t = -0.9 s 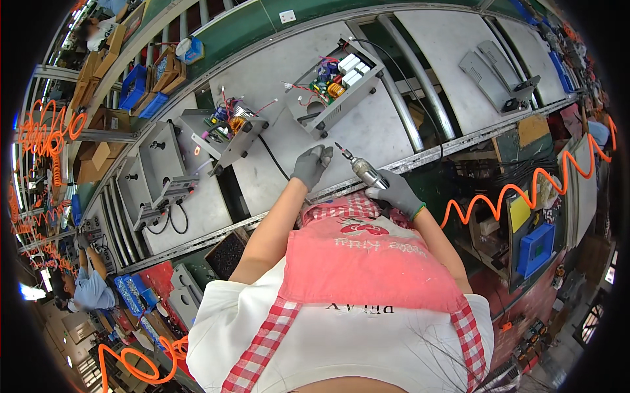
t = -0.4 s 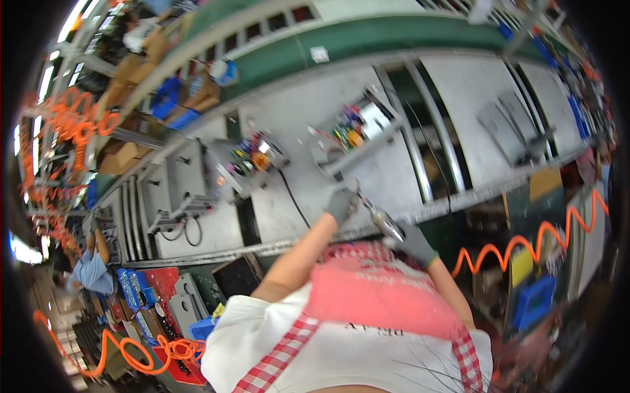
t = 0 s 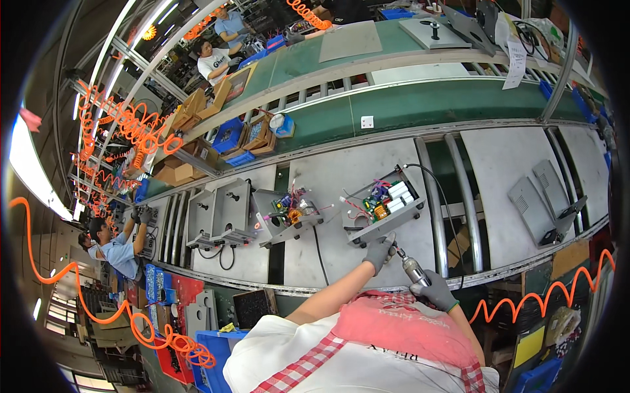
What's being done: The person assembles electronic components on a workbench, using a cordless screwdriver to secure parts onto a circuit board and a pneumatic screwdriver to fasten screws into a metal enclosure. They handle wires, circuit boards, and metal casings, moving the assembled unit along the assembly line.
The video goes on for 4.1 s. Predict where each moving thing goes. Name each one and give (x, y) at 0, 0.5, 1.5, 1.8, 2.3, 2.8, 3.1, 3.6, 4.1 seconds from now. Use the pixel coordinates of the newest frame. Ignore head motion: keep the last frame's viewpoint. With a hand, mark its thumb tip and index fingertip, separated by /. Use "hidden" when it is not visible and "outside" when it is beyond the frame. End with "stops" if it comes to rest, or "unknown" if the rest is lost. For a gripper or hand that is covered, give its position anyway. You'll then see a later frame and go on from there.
silver pneumatic screwdriver: (413, 270) (449, 243) (444, 233) (442, 233) (461, 242) (387, 275) (376, 299) hidden hidden
gray metal enclosure with circuit board and wires: (385, 206) (385, 200) (389, 202) (389, 200) (393, 203) (356, 193) (346, 220) stops
left hand: (394, 234)/(394, 246) (407, 187)/(397, 183) (401, 187)/(396, 185) (402, 187)/(396, 185) (396, 202)/(384, 199) (397, 201)/(392, 193) (417, 242)/(414, 238) (256, 338)/(257, 338) (251, 358)/(254, 354)
right hand: (413, 289)/(419, 281) (436, 265)/(443, 259) (428, 257)/(432, 248) (427, 256)/(430, 250) (452, 262)/(454, 259) (403, 286)/(408, 272) (402, 279)/(404, 261) (374, 268)/(374, 261) (275, 300)/(270, 294)

